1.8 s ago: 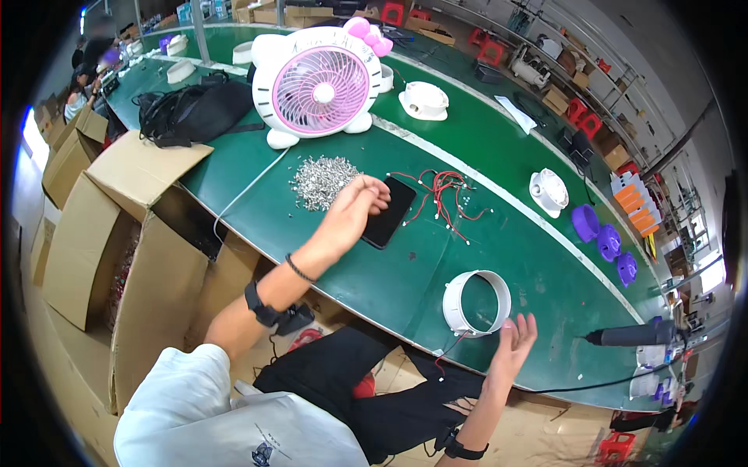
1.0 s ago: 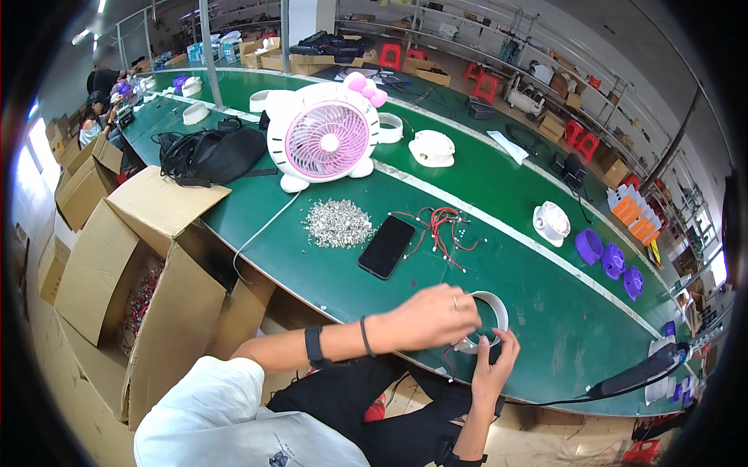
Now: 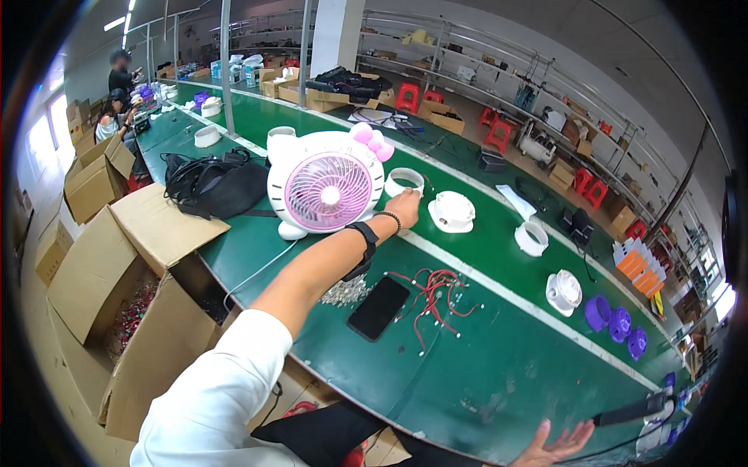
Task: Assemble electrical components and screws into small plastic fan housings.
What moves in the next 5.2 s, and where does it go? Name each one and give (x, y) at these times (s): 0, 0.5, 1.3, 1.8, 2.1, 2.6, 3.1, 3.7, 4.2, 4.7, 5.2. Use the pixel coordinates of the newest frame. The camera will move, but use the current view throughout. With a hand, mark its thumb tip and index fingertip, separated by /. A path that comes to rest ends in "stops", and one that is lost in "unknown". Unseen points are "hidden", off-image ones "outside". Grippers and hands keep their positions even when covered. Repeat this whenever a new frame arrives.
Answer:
white plastic ring housing: (404, 183) (443, 184) (462, 403) (460, 400) (459, 392) (453, 384) (455, 385) (454, 385) (454, 387) (458, 387) (462, 388)
dark grey electric screwdriver: (633, 411) (633, 411) (633, 411) (625, 389) (588, 418) (552, 425) (553, 431) (571, 436) (560, 430) (564, 427) (568, 419)
left hand: (410, 209)/(415, 198) (448, 218)/(433, 199) (429, 431)/(434, 428) (458, 432)/(464, 370) (456, 429)/(460, 367) (459, 428)/(458, 368) (459, 428)/(458, 367) (459, 427)/(462, 418) (448, 435)/(465, 424) stops
right hand: (549, 420)/(591, 426) (600, 431)/(612, 426) (548, 434)/(600, 434) (619, 384)/(638, 378) (597, 399)/(591, 397) (558, 409)/(547, 403) (558, 411)/(543, 412) (586, 415)/(570, 411) (570, 409)/(556, 409) (574, 407)/(557, 406) (575, 394)/(558, 395)

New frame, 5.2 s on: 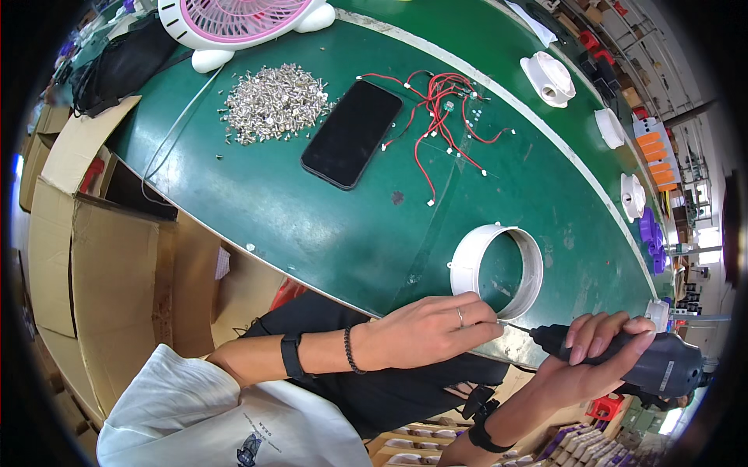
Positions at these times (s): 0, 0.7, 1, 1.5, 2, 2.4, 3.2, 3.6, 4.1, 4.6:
white plastic ring housing: (497, 272) (499, 266) (508, 277) (508, 277) (513, 274) (514, 278) (517, 287) (647, 151) stops
dark grey electric screwdriver: (625, 355) (621, 382) (631, 394) (667, 413) stops
left hand: (474, 341)/(494, 328) (483, 337)/(505, 311) (435, 278)/(442, 271) (446, 287)/(472, 266) (474, 295)/(486, 289) (472, 296)/(486, 290) (479, 107)/(466, 101) (363, 236)/(370, 232) (381, 252)/(377, 246) (380, 261)/(378, 252)
right hand: (650, 334)/(630, 322) (652, 369)/(635, 352) (647, 374)/(647, 348) (518, 287)/(548, 277) (504, 281)/(522, 270) (502, 281)/(521, 271) (512, 286)/(516, 283) (487, 295)/(540, 265) (478, 281)/(504, 260) (535, 115)/(532, 115)

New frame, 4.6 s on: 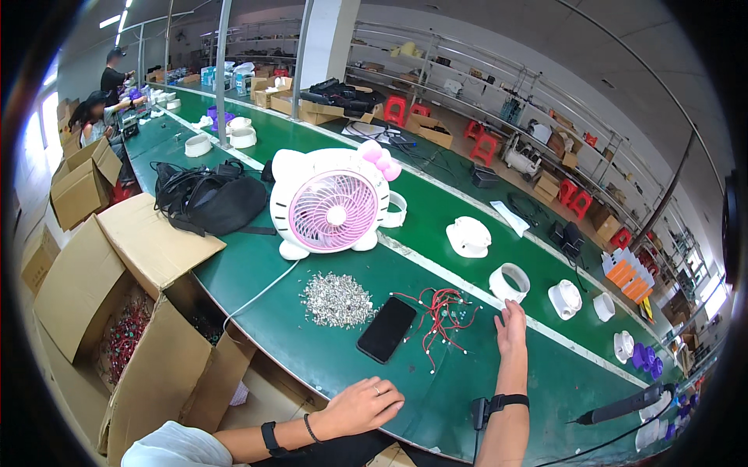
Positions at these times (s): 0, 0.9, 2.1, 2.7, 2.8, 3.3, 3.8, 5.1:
white plastic ring housing: (393, 210) (416, 208) (468, 403) (483, 348) (469, 281) (485, 270) stops
bunch of red wires: (443, 311) (443, 311) (443, 311) (443, 311) (443, 311) (443, 311) (443, 311) (404, 212)
left hand: (399, 406)/(398, 401) (426, 236)/(419, 224) (450, 391)/(466, 383) (444, 364)/(452, 356) (447, 295)/(455, 288) (387, 427)/(385, 427) (414, 434)/(439, 397) (386, 223)/(393, 203)
right hand: (509, 301)/(509, 300) outside (525, 459)/(555, 453) (538, 457)/(559, 455) (526, 463)/(545, 458) outside outside unknown

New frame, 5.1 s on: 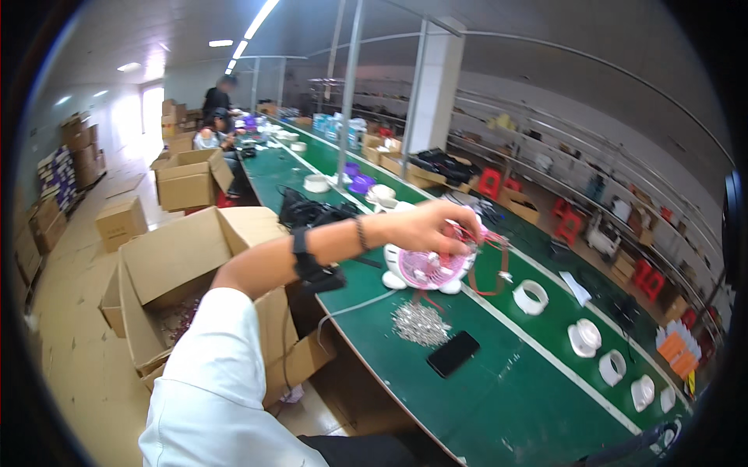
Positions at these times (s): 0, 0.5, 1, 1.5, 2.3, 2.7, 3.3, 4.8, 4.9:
bunch of red wires: (477, 251) (215, 261) hidden hidden hidden hidden hidden hidden hidden
left hand: (464, 255)/(470, 243) (222, 241)/(224, 220) (397, 433)/(394, 429) (441, 417)/(431, 426) (450, 414)/(444, 411) (448, 417)/(443, 414) (448, 417)/(443, 414) (425, 300)/(425, 289) (424, 300)/(424, 289)

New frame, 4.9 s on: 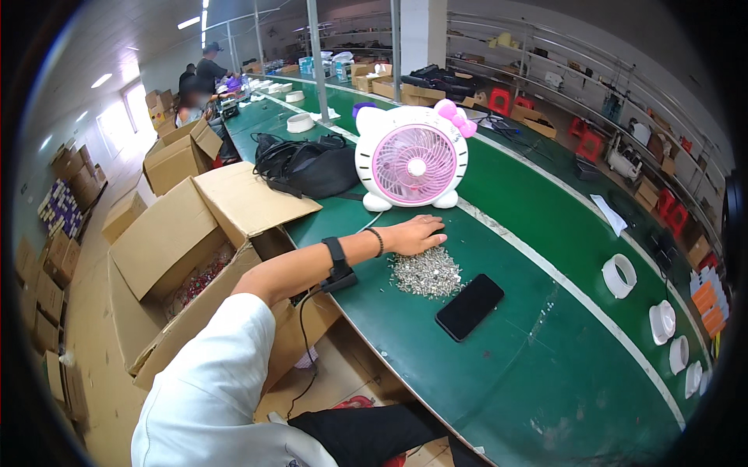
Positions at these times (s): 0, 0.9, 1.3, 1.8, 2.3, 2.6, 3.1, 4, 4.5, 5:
white and pink Hello Kitty fan: (414, 162) (429, 151) (421, 141) (423, 140) (416, 147) (425, 155) (423, 164) (433, 180) stops
left hand: (444, 241)/(444, 227) (387, 129)/(377, 134) (402, 122)/(387, 129) (403, 123)/(390, 133) (395, 131)/(384, 138) (395, 143)/(384, 144) (388, 155)/(380, 153) (391, 160)/(389, 159) (398, 234)/(380, 207) (517, 263)/(521, 235)
right hand: outside outside (443, 272)/(451, 253) (418, 222)/(438, 207) (408, 252)/(416, 236) (399, 238)/(411, 224) (421, 246)/(433, 239) (485, 317)/(485, 304) (522, 457)/(516, 441) (552, 459)/(566, 449)

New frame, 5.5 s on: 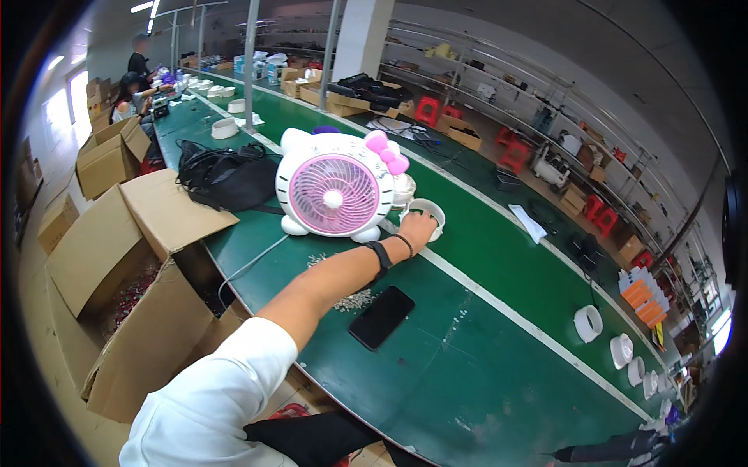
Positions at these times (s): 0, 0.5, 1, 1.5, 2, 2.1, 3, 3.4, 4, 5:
white plastic ring housing: (423, 218) (445, 368) (445, 389) (454, 389) (456, 389) (454, 388) (450, 384) (439, 377) (451, 385) (450, 383)
dark grey electric screwdriver: (610, 448) (616, 438) (574, 429) (529, 416) (531, 416) (533, 417) (542, 419) (546, 414) (539, 410) (613, 434)
left hand: (429, 230)/(430, 227) (456, 397)/(460, 386) (424, 417)/(433, 413) (432, 417)/(440, 409) (434, 420)/(442, 412) (433, 419)/(442, 412) (434, 421)/(442, 414) (430, 387)/(438, 374) (429, 415)/(433, 404) (337, 256)/(354, 259)
right hand: (560, 465)/outside (608, 428)/(630, 425) (589, 411)/(592, 402) (530, 391)/(531, 389) (537, 386)/(531, 383) (542, 386)/(533, 383) (543, 386)/(535, 386) (548, 384)/(541, 378) (526, 374)/(521, 375) (487, 419)/(513, 409)

